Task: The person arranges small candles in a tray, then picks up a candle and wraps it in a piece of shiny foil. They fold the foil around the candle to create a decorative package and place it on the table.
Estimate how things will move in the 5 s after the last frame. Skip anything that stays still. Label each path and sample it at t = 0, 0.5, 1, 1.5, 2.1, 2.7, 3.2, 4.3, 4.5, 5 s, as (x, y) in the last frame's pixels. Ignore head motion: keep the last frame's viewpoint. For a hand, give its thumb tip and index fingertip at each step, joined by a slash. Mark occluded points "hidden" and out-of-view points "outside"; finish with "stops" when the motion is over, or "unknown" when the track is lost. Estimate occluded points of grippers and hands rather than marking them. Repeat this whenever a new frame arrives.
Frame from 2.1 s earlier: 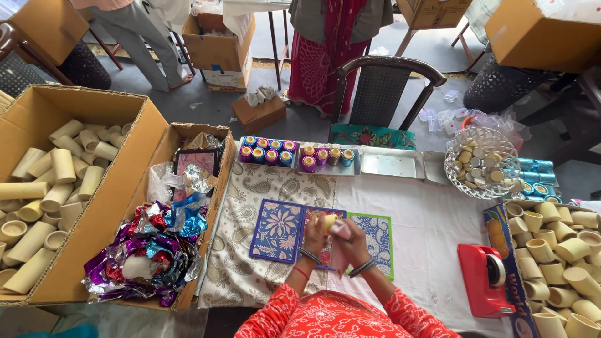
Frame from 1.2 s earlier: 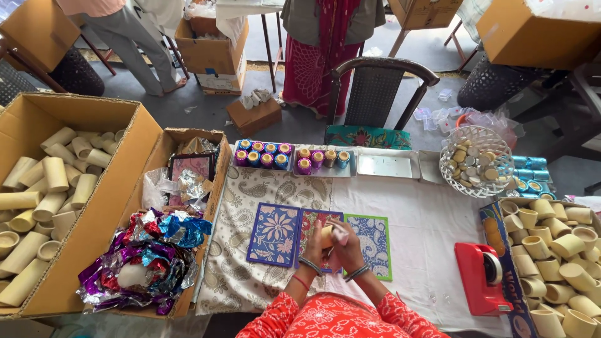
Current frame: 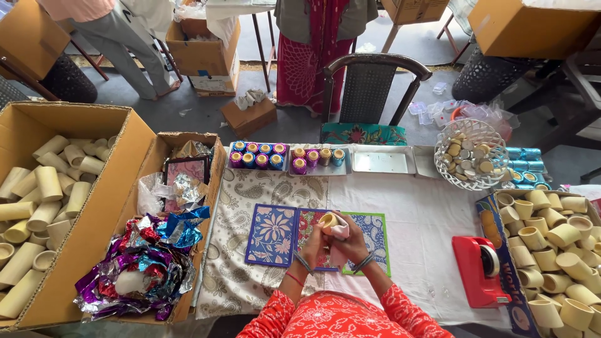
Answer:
cream cylindrical cup: (329, 223) (334, 228) (331, 220) (329, 229) (340, 233) (329, 220) (317, 217) (324, 233) (325, 226) (320, 226)
pale pink cloth: (339, 230) (345, 238) (350, 236) (340, 235) (357, 233) (343, 229) (331, 235) (338, 226) (342, 224) (333, 236)
left hand: (322, 221)/(338, 226) (334, 225)/(333, 220) (335, 229)/(322, 207) (332, 237)/(329, 213) (346, 246)/(343, 219) (334, 228)/(327, 209) (322, 222)/(318, 209) (337, 235)/(324, 207) (333, 226)/(324, 214) (318, 217)/(322, 223)
right hand: (325, 239)/(332, 210) (345, 222)/(340, 217) (351, 223)/(347, 222) (328, 246)/(334, 217) (353, 224)/(345, 221) (343, 220)/(341, 214) (329, 236)/(334, 215) (330, 234)/(332, 225) (334, 223)/(332, 222) (330, 241)/(330, 231)

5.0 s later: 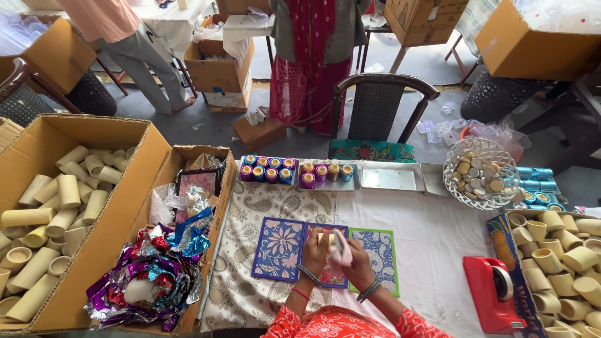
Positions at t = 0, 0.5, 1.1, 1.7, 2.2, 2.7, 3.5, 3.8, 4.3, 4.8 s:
cream cylindrical cup: (327, 240) (327, 239) (326, 241) (334, 247) (331, 242) (337, 240) (345, 250) (334, 241) (324, 242) (320, 241)
pale pink cloth: (340, 251) (335, 247) (346, 257) (339, 254) (344, 263) (345, 256) (358, 247) (346, 257) (369, 276) (419, 279)
left hand: (325, 231)/(329, 237) (320, 234)/(331, 243) (316, 228)/(327, 236) (327, 237)/(333, 238) (332, 239)/(334, 237) (330, 228)/(339, 233) (351, 256)/(341, 245) (338, 250)/(327, 228) (332, 245)/(319, 232) (319, 252)/(308, 230)
right hand: (337, 255)/(337, 246) (338, 258)/(332, 235) (340, 245)/(340, 242) (337, 259)/(343, 246) (344, 248)/(343, 244) (342, 252)/(343, 242) (356, 232)/(353, 231) (343, 248)/(340, 238) (365, 265)/(364, 260) (412, 264)/(417, 267)

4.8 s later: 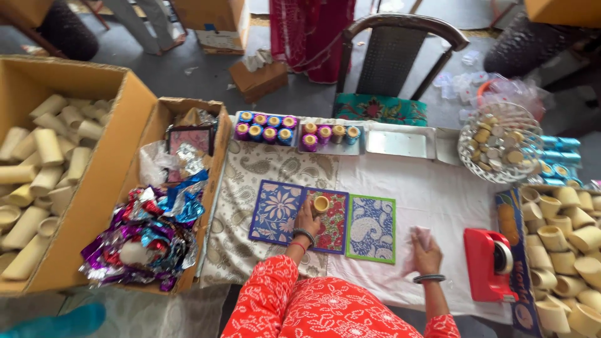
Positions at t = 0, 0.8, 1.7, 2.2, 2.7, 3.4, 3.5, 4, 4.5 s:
pale pink cloth: (418, 245) (448, 225) (439, 223) (439, 223) (439, 223) (350, 214) (336, 213) (336, 223) (328, 207)
small cream round lid: hidden hidden hidden hidden (369, 236) (329, 216) (329, 214) (326, 205) (328, 204)
left hand: (319, 217)/(309, 194) (311, 253)/(302, 242) (319, 243)/(312, 227) (320, 241)/(311, 230) (360, 223)/(375, 225) (323, 206)/(338, 207) (323, 203)/(336, 211) (324, 204)/(332, 195) (324, 210)/(331, 209)
right hand: (414, 233)/(419, 236) (443, 240)/(458, 230) outside outside (382, 231)/(379, 225) (353, 222)/(357, 221) (335, 226)/(332, 213) (333, 220)/(330, 212) (327, 222)/(322, 205)

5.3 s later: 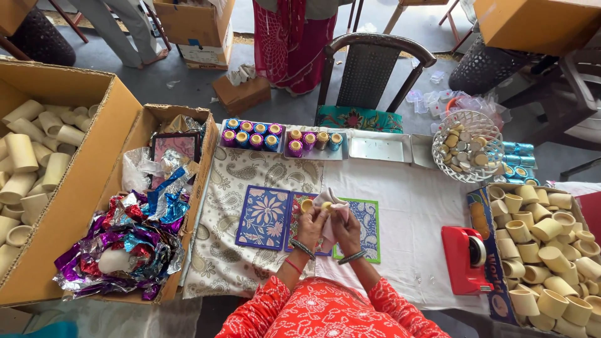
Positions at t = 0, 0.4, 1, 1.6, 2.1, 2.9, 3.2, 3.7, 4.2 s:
left hand: (324, 209)/(326, 209) (323, 210)/(329, 212) (324, 211)/(325, 210) (324, 213)/(321, 205) (318, 205)/(315, 196) (320, 208)/(320, 201) (324, 216)/(322, 208) (314, 213)/(309, 212) (318, 209)/(317, 206)
right hand: (334, 214)/(333, 209) (332, 212)/(327, 206) (335, 215)/(333, 208) (334, 219)/(334, 209) (336, 223)/(334, 205) (327, 227)/(326, 209) (335, 213)/(328, 209) (334, 225)/(327, 207) (332, 231)/(329, 212)

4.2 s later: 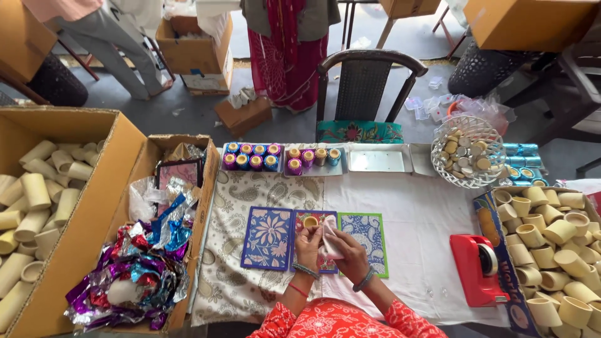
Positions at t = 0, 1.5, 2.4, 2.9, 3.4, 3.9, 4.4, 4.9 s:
pale pink cloth: (331, 238) (361, 251) (365, 255) stops
small cream round lid: hidden (325, 238) (348, 230) (358, 227) stops
blue foil piece: (170, 226) (170, 226) (170, 226) (170, 226) (170, 226) (175, 214) (175, 215) (168, 218)
left hand: (320, 229)/(319, 226) (319, 235)/(325, 224) (300, 257)/(303, 251) (164, 295)/(168, 288) (123, 304)/(123, 301) (158, 276)/(144, 257) (155, 271)/(143, 262) (165, 270)/(143, 262)
right hand: (334, 251)/(329, 233) (370, 242)/(364, 230) (357, 238)/(361, 230) (247, 252)/(244, 237) (156, 271)/(143, 243) (176, 238)/(174, 229) (176, 246)/(184, 237) (176, 243)/(167, 225)

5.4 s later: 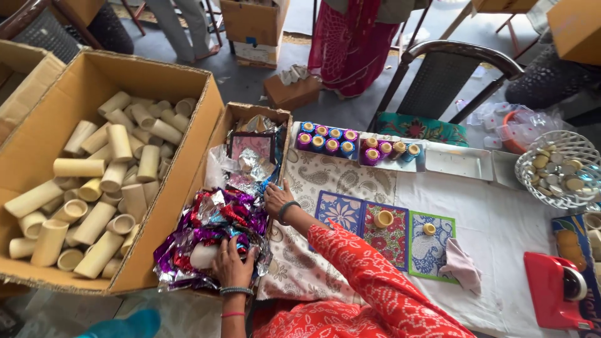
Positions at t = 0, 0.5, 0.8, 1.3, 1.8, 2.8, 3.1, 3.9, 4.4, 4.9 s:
blue foil piece: (269, 186) (272, 168) (265, 181) stops
red foil piece: hidden hidden hidden (229, 215) (229, 215) (226, 224) (242, 175) (286, 195) (310, 184) (301, 192)
purple foil piece: hidden hidden hidden hidden hidden (242, 204) (238, 208) (270, 198) (286, 197) (291, 202)
left hand: (253, 249)/(234, 236) (253, 248)/(233, 234) (252, 248)/(233, 234) (241, 247)/(228, 238) (241, 229)/(223, 241) (240, 230)/(218, 219) (236, 239)/(220, 223) (290, 221)/(271, 198) (279, 226)/(266, 206) (294, 212)/(294, 198)
right hand: (265, 203)/(263, 192) (264, 197)/(268, 194) (264, 198)/(259, 191) (262, 225)/(262, 218) (253, 238)/(254, 235) (235, 225)/(233, 220) (246, 173)/(241, 172) (295, 187)/(293, 190) (318, 174)/(315, 174) (311, 195)/(305, 188)

